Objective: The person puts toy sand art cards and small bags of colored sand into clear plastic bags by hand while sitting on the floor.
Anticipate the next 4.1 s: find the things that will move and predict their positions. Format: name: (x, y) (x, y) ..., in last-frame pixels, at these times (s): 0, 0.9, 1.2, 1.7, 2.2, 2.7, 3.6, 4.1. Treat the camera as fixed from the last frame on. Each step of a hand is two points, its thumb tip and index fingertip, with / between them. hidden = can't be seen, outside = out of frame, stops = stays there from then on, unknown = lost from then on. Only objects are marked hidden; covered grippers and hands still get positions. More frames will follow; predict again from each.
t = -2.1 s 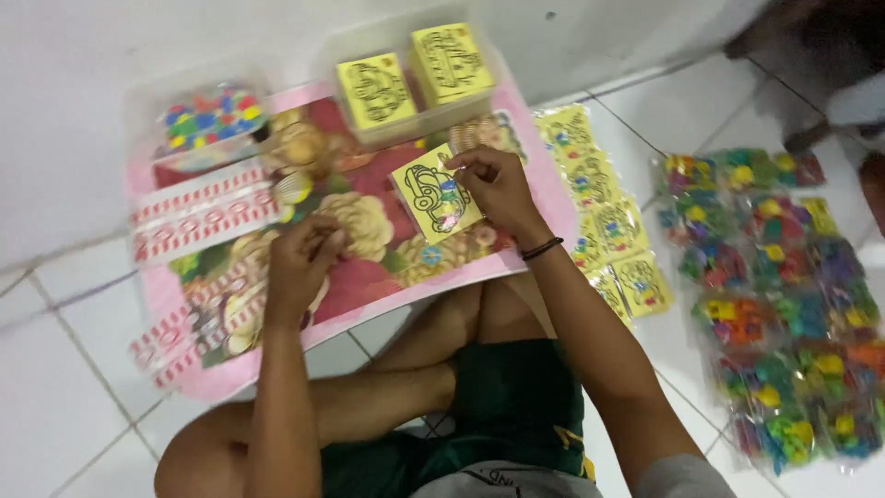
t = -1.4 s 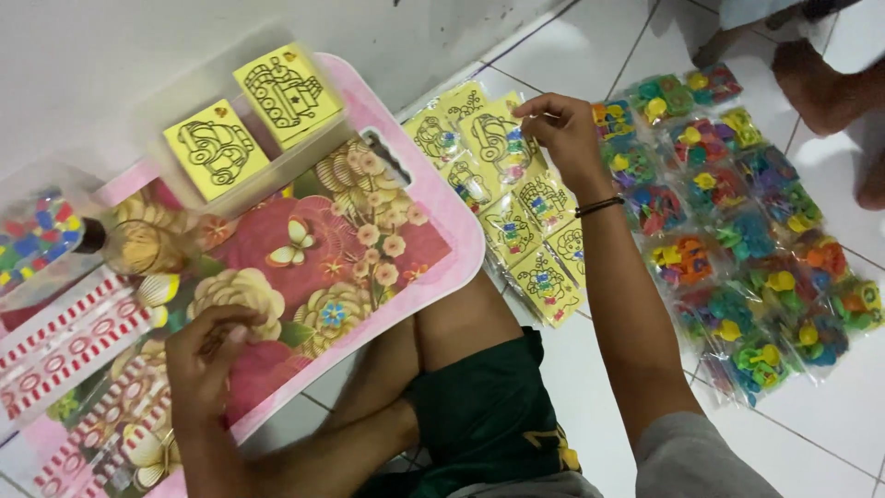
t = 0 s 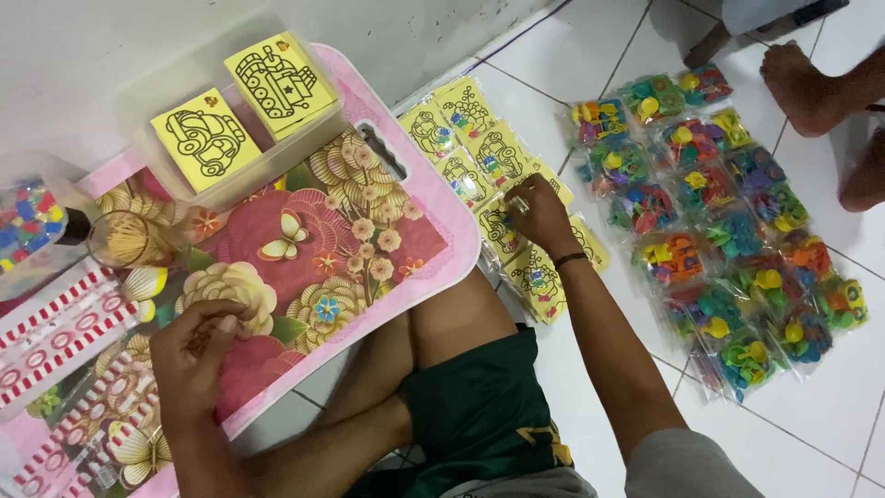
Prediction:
white pack of plastic bags with red stripes: (58, 336) (58, 336) (58, 336) (58, 336) (58, 336) (58, 336) (41, 332) (32, 332)
clear wrapper with red stripes: (80, 429) (80, 429) (80, 429) (85, 425) (115, 369) (134, 343) (146, 385) (140, 386)
left hand: (234, 326)/(241, 311) (267, 372)/(258, 349) (261, 369)/(255, 360) (262, 357)/(253, 354) (237, 355)/(231, 358) (190, 335)/(172, 285) (216, 394)/(194, 369) (202, 392)/(184, 372)
right hand: (512, 209)/(508, 203) (222, 310)/(204, 320) (225, 312)/(199, 323) (211, 325)/(189, 328) (215, 305)/(203, 319) (234, 271)/(216, 268) (137, 301)/(117, 295) (104, 310)/(120, 295)

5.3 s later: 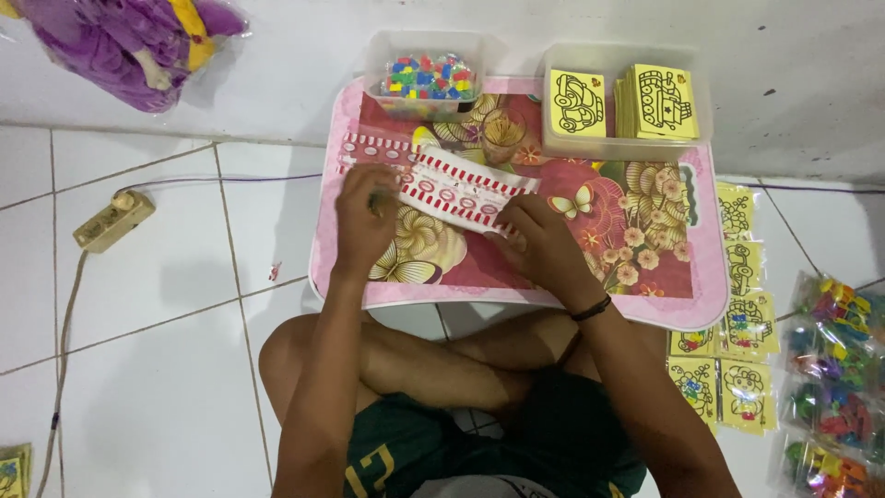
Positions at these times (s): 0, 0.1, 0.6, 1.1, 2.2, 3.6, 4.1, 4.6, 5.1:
left hand: (393, 195)/(399, 193) (418, 199)/(424, 190) (464, 212)/(459, 199) stops
right hand: (496, 234)/(501, 225) (501, 233)/(502, 222) (509, 209)/(505, 194) (506, 215)/(502, 202) (519, 202)/(510, 192) (527, 215)/(533, 210) (525, 216)/(534, 207) (550, 195)/(546, 192) (539, 207)/(554, 181)

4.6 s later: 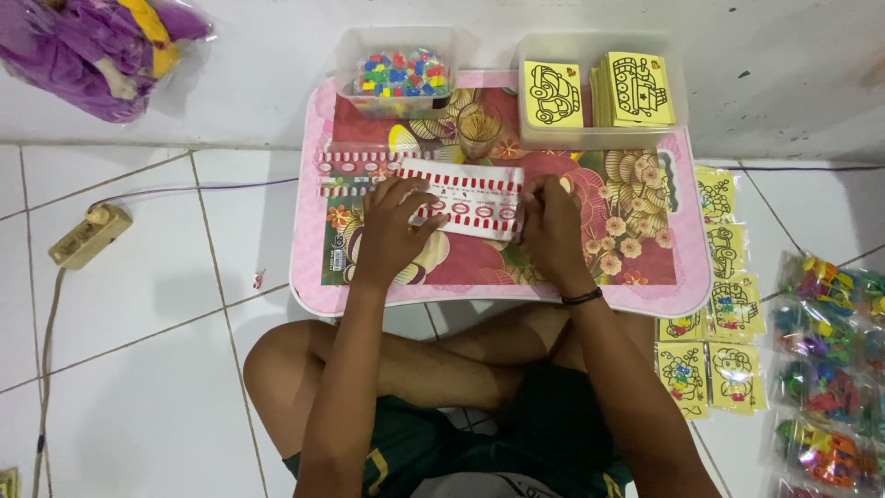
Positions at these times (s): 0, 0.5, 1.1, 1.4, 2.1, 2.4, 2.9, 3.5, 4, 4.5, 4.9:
white pack of plastic bags with red stripes: (458, 198) (459, 197) (459, 198) (458, 198) (458, 197) (463, 200) (464, 200) (469, 193) (479, 184) (485, 194) (476, 204)
left hand: (446, 217)/(439, 204) (446, 216)/(439, 205) (445, 218)/(438, 205) (445, 215)/(440, 205) (497, 209)/(505, 188) (417, 192)/(417, 177) (408, 190)/(410, 184) (399, 184)/(406, 185) (412, 171)/(403, 158) (444, 202)/(425, 191) (471, 207)/(446, 198)
right hand: (532, 191)/(528, 188) (521, 204)/(534, 177) (521, 201)/(537, 179) (525, 201)/(535, 177) (525, 208)/(533, 176) (529, 208)/(519, 178) (513, 208)/(532, 157) (526, 199)/(543, 155) (545, 190)/(538, 190) (543, 185)/(536, 186) (544, 185)/(555, 177)

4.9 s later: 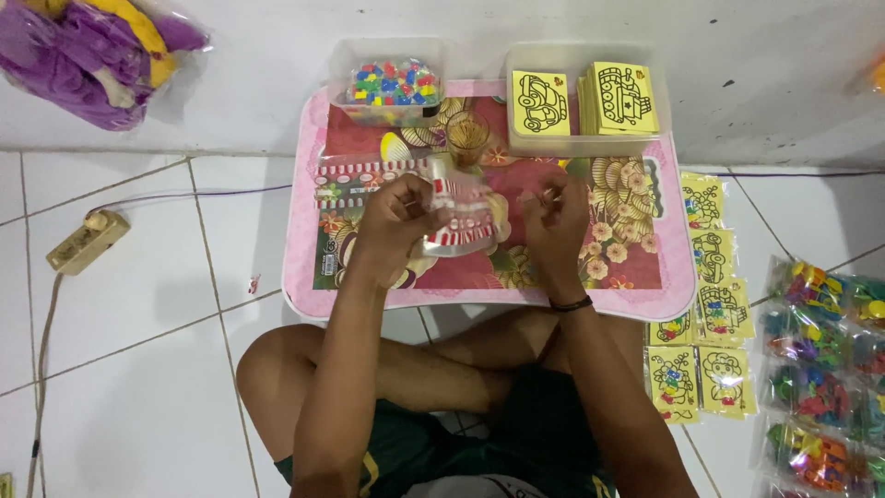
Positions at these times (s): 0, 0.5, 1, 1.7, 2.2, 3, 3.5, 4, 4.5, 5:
white pack of plastic bags with red stripes: (459, 210) (482, 225) (490, 231) (489, 237) (488, 244) (490, 252) (491, 252) (491, 252) (509, 259) (507, 249)
left hand: (454, 214)/(431, 205) (505, 241)/(477, 226) (492, 220)/(481, 213) (483, 222)/(488, 213) (486, 219)/(486, 213) (485, 226)/(487, 224) (483, 220)/(482, 220) (490, 222)/(491, 218) (497, 233)/(501, 234) (504, 223)/(513, 216)
right hand: (528, 192)/(538, 185) (489, 216)/(493, 232) (502, 218)/(507, 230) (496, 220)/(505, 234) (498, 223)/(507, 229) (496, 230)/(510, 238) (502, 230)/(512, 238) (502, 231)/(510, 235) (517, 239)/(523, 241) (514, 224)/(520, 231)

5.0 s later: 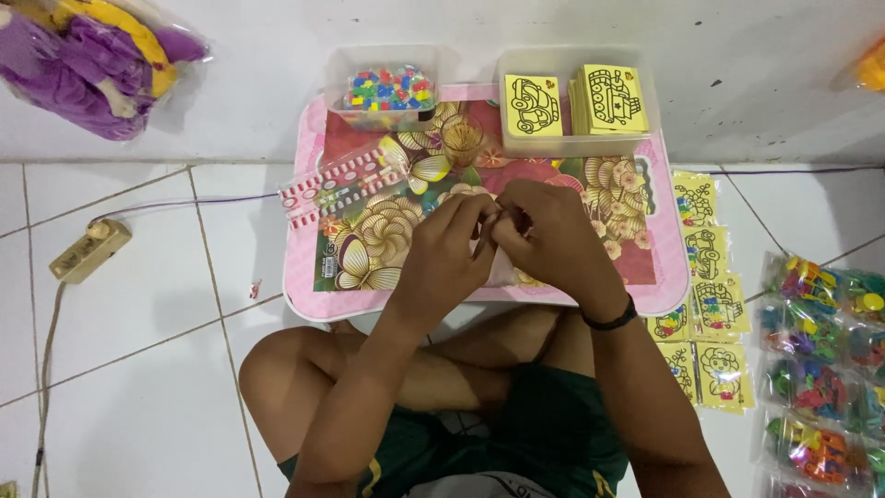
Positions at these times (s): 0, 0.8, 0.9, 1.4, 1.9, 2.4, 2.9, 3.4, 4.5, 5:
left hand: (490, 216)/(499, 210) (482, 197)/(485, 202) (482, 194)/(483, 202) (480, 192)/(480, 203) (473, 200)/(482, 220) (471, 194)/(478, 207) (472, 200)/(482, 212) (468, 202)/(482, 214) (477, 197)/(475, 214) (471, 201)/(477, 220)
right hand: (501, 219)/(507, 225) (504, 190)/(495, 181) (499, 197)/(496, 185) (497, 192)/(494, 193) (503, 195)/(498, 196) (492, 193)/(487, 187) (498, 196)/(498, 196) (503, 189)/(507, 185) (488, 202)/(490, 197) (482, 214)/(486, 209)

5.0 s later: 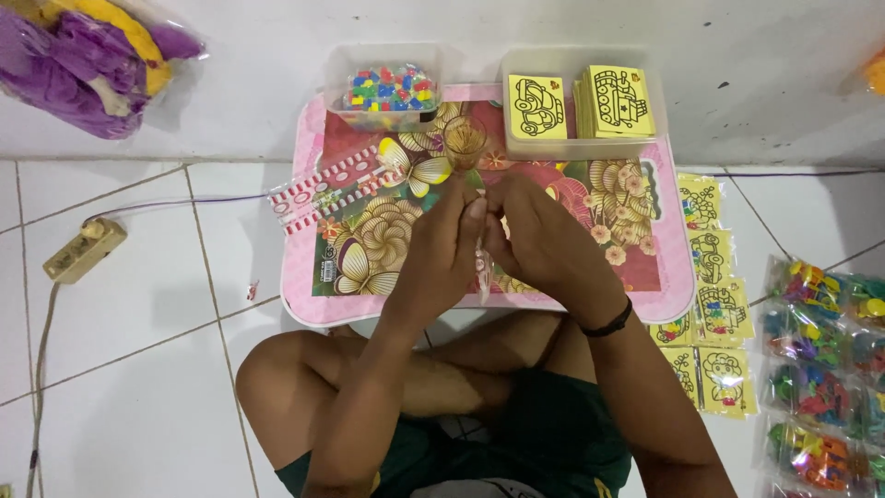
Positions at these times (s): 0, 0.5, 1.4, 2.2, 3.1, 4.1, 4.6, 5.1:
white pack of plastic bags with red stripes: (484, 252) (485, 257) (475, 259) (482, 272) (487, 268) (464, 242) (465, 240) (471, 236)
left hand: (475, 205)/(481, 223) (478, 212)/(482, 224) (467, 207)/(479, 230) (471, 218)/(478, 235) (464, 218)/(478, 233) (441, 184)/(455, 210) (460, 200)/(449, 209) (447, 205)/(436, 198)
right hand: (486, 217)/(490, 212) (494, 209)/(498, 206) (493, 224)/(495, 220) (485, 229)/(493, 225) (498, 206)/(484, 211) (465, 235)/(460, 228) (460, 220)/(475, 223) (474, 216)/(470, 216)

